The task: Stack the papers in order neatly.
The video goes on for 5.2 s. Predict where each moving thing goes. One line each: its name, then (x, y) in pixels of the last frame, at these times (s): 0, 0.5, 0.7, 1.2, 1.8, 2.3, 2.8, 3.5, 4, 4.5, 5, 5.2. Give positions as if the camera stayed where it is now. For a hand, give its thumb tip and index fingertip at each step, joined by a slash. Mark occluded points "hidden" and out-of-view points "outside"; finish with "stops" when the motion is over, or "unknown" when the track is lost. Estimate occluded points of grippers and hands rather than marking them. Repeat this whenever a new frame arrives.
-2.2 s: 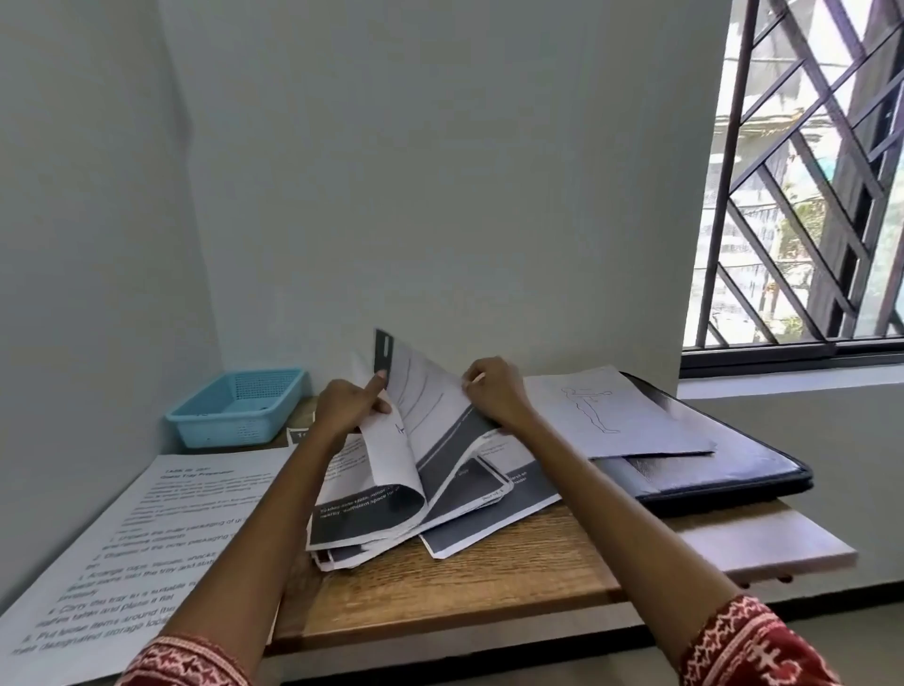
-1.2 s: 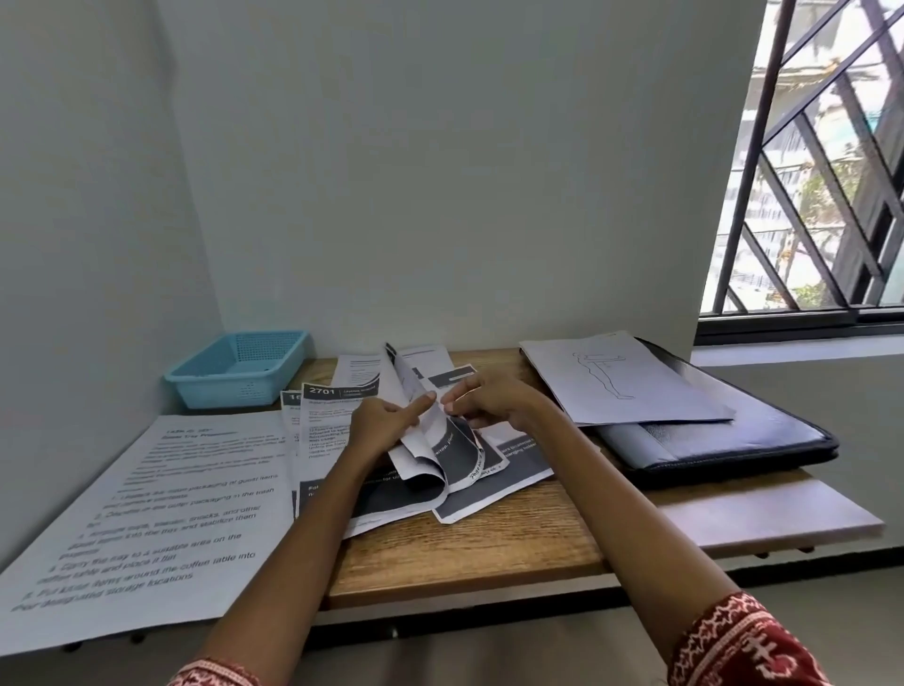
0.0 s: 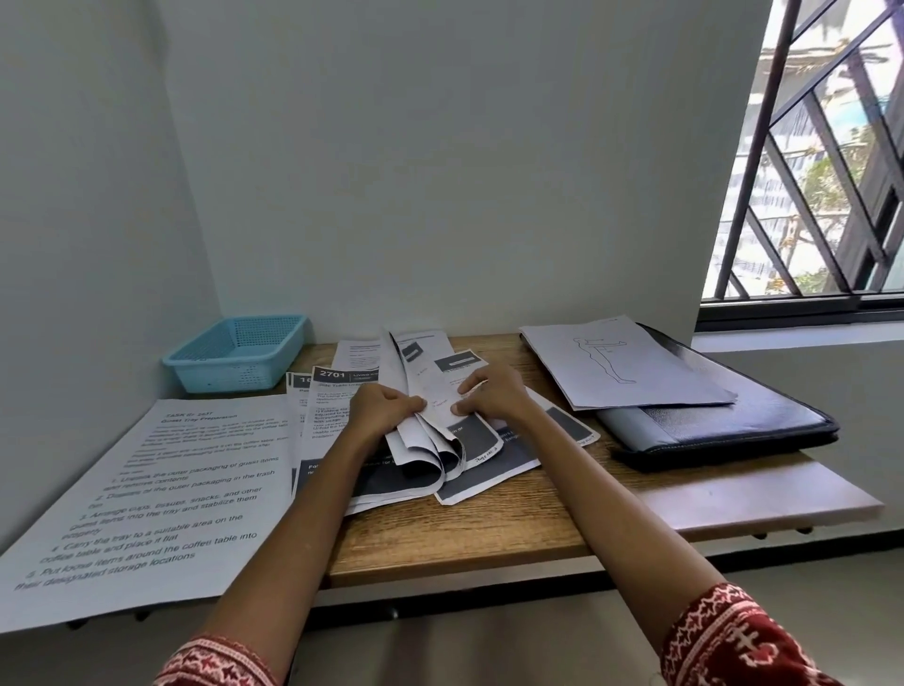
stack of dark-banded printed sheets: (388, 438) (376, 439) (392, 442) (358, 435) (373, 437) (386, 443) (378, 437) (379, 444) (383, 444) (398, 439) (374, 438) (392, 437)
dark-banded printed sheet: (463, 410) (464, 371) (508, 309) (442, 345) hidden hidden hidden hidden hidden hidden hidden hidden
dark-banded printed sheet: hidden hidden hidden hidden hidden hidden hidden hidden (438, 384) (520, 243) (440, 358) hidden
left hand: (425, 400)/(417, 407) (415, 393)/(393, 399) (420, 363)/(417, 402) (376, 327)/(384, 364) (388, 395)/(390, 385) (416, 405)/(417, 411) (413, 408)/(416, 418) (428, 377)/(408, 412) (408, 400)/(407, 403) (412, 349)/(414, 386) (420, 320)/(417, 339) (383, 360)/(333, 346)
right hand: (450, 407)/(459, 394) (525, 345)/(509, 337) (591, 286)/(576, 273) (517, 305)/(500, 298) (445, 366)/(449, 382) (470, 401)/(468, 402) (465, 404)/(459, 402) (434, 399)/(421, 406) (491, 392)/(466, 392) (615, 248)/(609, 224) (476, 364)/(462, 342) (454, 390)/(449, 403)

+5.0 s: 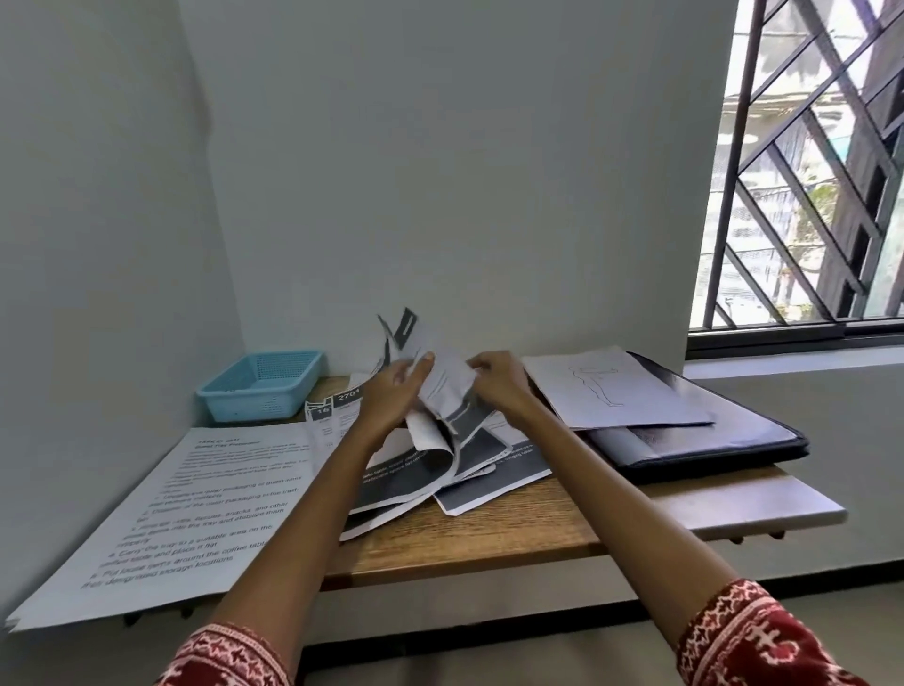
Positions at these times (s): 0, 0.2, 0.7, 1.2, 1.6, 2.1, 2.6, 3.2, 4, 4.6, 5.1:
stack of dark-banded printed sheets: (388, 453) (403, 455) (389, 386) (404, 316) (383, 353) (301, 472) (291, 485) stops
dark-banded printed sheet: hidden hidden hidden hidden hidden hidden hidden hidden hidden (459, 424) (546, 324)
left hand: (427, 351)/(425, 368) (394, 387)/(349, 376) (324, 385)/(281, 387) (330, 285)/(318, 286) (310, 349)/(303, 348) (219, 461)/(200, 453) (478, 463)/(452, 411) (442, 436)/(447, 440) (476, 454)/(453, 443) (428, 424)/(422, 445) (457, 431)/(456, 394)
right hand: (478, 389)/(464, 370) (458, 414)/(454, 426) (440, 381)/(437, 363) (439, 317)/(445, 303) (424, 332)/(424, 324) (448, 448)/(467, 437) (471, 415)/(473, 424) (461, 447)/(470, 438) (452, 406)/(450, 413) (487, 424)/(484, 426) (627, 307)/(609, 293)

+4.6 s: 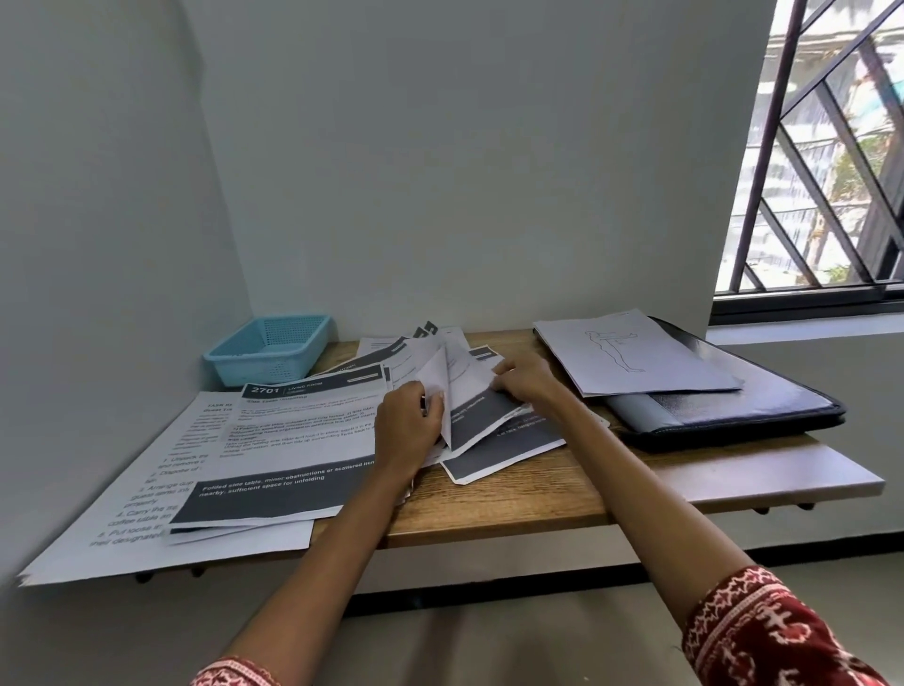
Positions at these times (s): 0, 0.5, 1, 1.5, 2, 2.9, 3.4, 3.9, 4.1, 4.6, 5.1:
stack of dark-banded printed sheets: (294, 446) (299, 442) (299, 442) (289, 442) (319, 443) stops
dark-banded printed sheet: (469, 389) (562, 283) (506, 269) (475, 350) (415, 400) hidden hidden hidden hidden hidden hidden
dark-banded printed sheet: (511, 431) (511, 431) (511, 431) (511, 431) (511, 431) (525, 407) (520, 391) (581, 297) (577, 297) (584, 283) (442, 367)
left hand: (437, 388)/(431, 409) (467, 395)/(466, 357) (434, 440)/(414, 396) (396, 428)/(374, 397) (365, 376)/(362, 374) (473, 452)/(410, 421) (466, 440)/(414, 429) (465, 429)/(421, 411) (467, 422)/(429, 403) (419, 405)/(411, 386) (405, 378)/(398, 380)
right hand: (498, 389)/(495, 391) (652, 263)/(632, 249) (601, 274)/(583, 261) (562, 316)/(543, 311) (471, 371)/(458, 368) (531, 400)/(553, 371) (553, 353)/(547, 355) (651, 288)/(633, 267) (649, 289)/(631, 270) (659, 288)/(641, 275) (494, 366)/(482, 367)

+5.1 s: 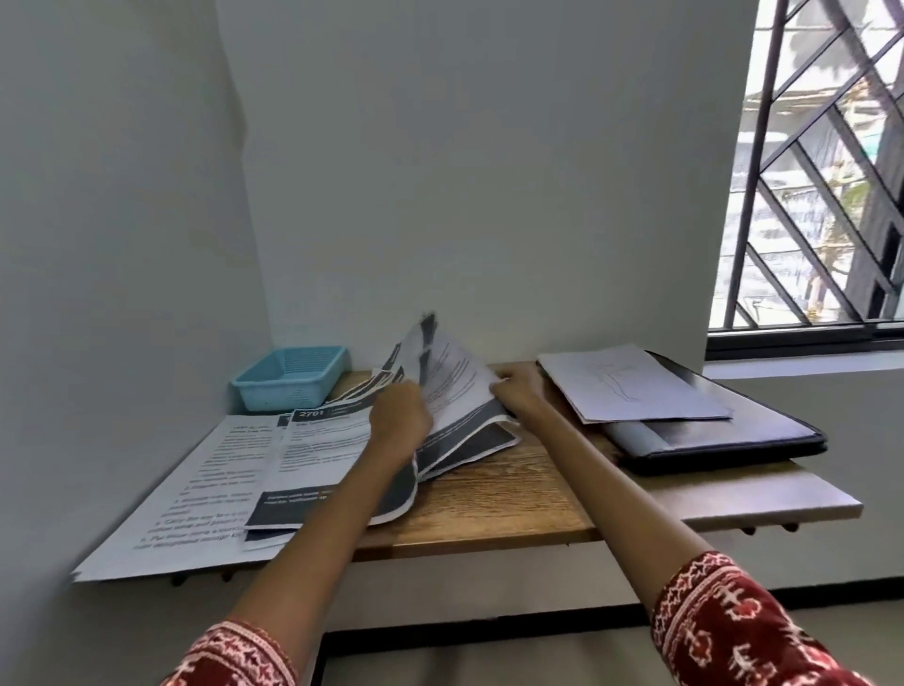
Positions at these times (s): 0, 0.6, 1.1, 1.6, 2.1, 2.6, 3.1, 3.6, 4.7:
stack of dark-banded printed sheets: (336, 460) (357, 456) (407, 447) (434, 397) (461, 336) (468, 319) (480, 317) (411, 317) (464, 397)
left hand: (418, 403)/(411, 405) (288, 433)/(265, 434) (363, 414)/(339, 412) (365, 358)/(363, 365) (396, 262)/(385, 261) (413, 267)/(413, 271) (432, 285)/(438, 289) (374, 324)/(368, 331) (393, 387)/(389, 371)
right hand: (499, 394)/(488, 395) (472, 374)/(479, 395) (445, 389)/(473, 396) (465, 370)/(463, 357) (493, 271)/(516, 256) (495, 271)/(512, 260) (505, 307)/(512, 296) (511, 335)/(521, 330) (532, 388)/(533, 370)

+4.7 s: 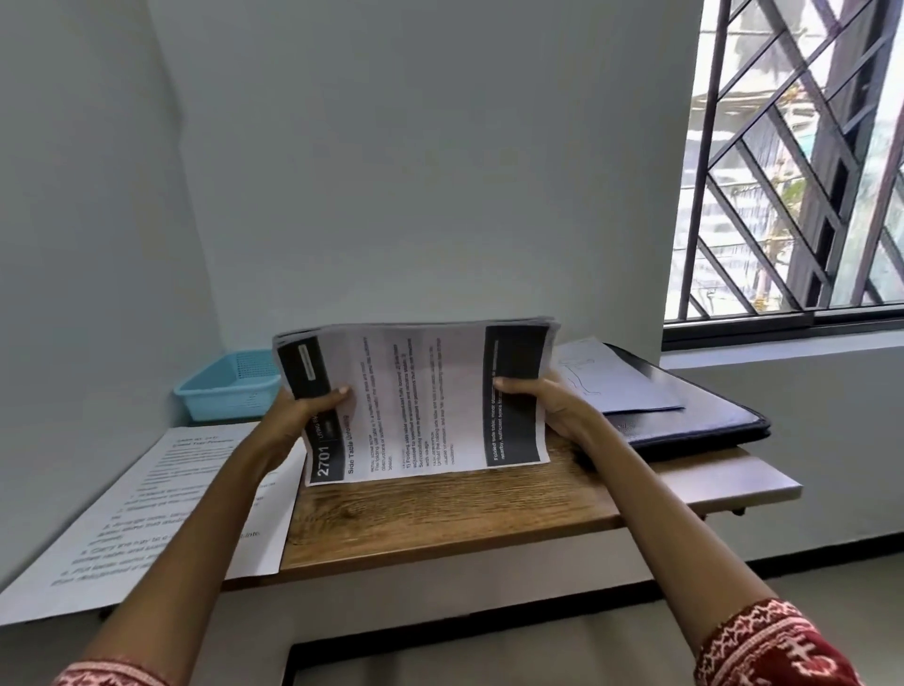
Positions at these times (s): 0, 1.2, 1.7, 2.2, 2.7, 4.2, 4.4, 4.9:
stack of dark-banded printed sheets: (420, 400) (400, 347) (429, 351) (397, 329) (409, 337) (454, 346) (549, 335) (611, 394)
left hand: (347, 392)/(343, 375) (343, 383)/(340, 382) (360, 392)/(346, 376) (354, 302)/(346, 302) (375, 364)/(367, 365) (380, 386)/(345, 368) (481, 378)/(434, 358) (600, 417)/(584, 405)
right hand: (490, 387)/(492, 368) (505, 331)/(551, 326) (451, 373)/(453, 358) (433, 347)/(440, 335) (445, 371)/(443, 358) (524, 347)/(528, 342) (599, 364)/(604, 358) (667, 405)/(708, 376)

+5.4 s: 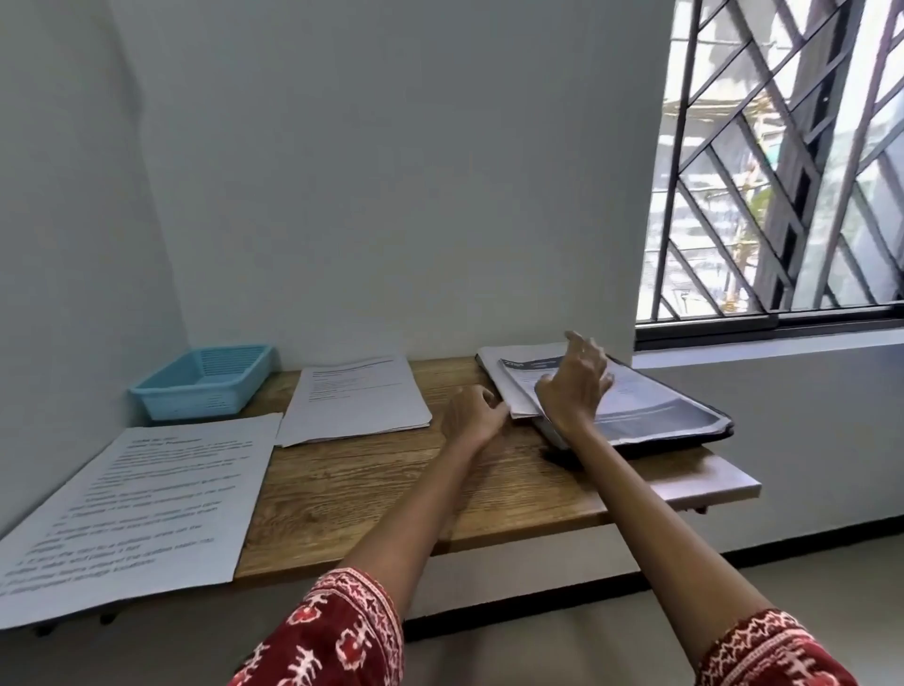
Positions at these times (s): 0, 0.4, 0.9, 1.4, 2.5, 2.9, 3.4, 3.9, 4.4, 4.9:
stack of white text pages: (356, 399) (356, 399) (350, 373) (346, 377) (346, 306) (345, 299) (344, 301) (345, 302) (344, 302) (365, 408)
left hand: (508, 399)/(493, 395) (334, 398)/(334, 399) (313, 388)/(298, 389) (316, 401)/(301, 398) (312, 320)/(298, 306) (308, 325)/(305, 315) (308, 329)/(307, 321) (309, 330)/(308, 323) (309, 326)/(308, 317) (307, 407)/(313, 402)
right hand: (554, 378)/(570, 333) (423, 392)/(431, 376) (397, 384)/(411, 383) (401, 381)/(405, 377) (412, 311)/(416, 302) (410, 312)/(412, 307) (408, 316)/(411, 311) (407, 317)/(410, 311) (409, 316)/(411, 309) (415, 391)/(434, 385)

